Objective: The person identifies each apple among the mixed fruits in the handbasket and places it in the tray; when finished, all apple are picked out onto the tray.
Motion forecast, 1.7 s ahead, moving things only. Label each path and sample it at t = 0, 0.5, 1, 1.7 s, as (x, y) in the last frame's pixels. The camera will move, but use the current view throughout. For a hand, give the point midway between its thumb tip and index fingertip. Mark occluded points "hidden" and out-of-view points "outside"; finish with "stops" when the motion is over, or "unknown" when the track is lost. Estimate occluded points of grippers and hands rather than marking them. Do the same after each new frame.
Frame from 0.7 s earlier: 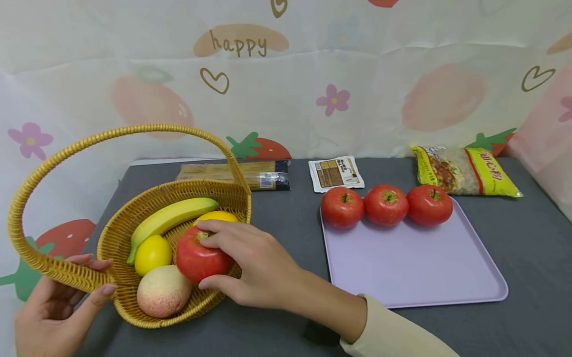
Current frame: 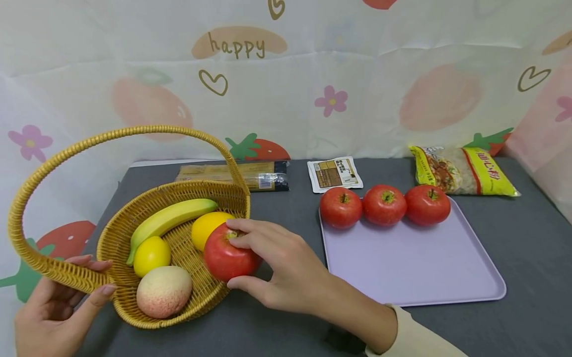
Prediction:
red apple: (231, 253) (257, 247) (289, 244) (335, 246)
right hand: (231, 259) (253, 252) (284, 249) (323, 250)

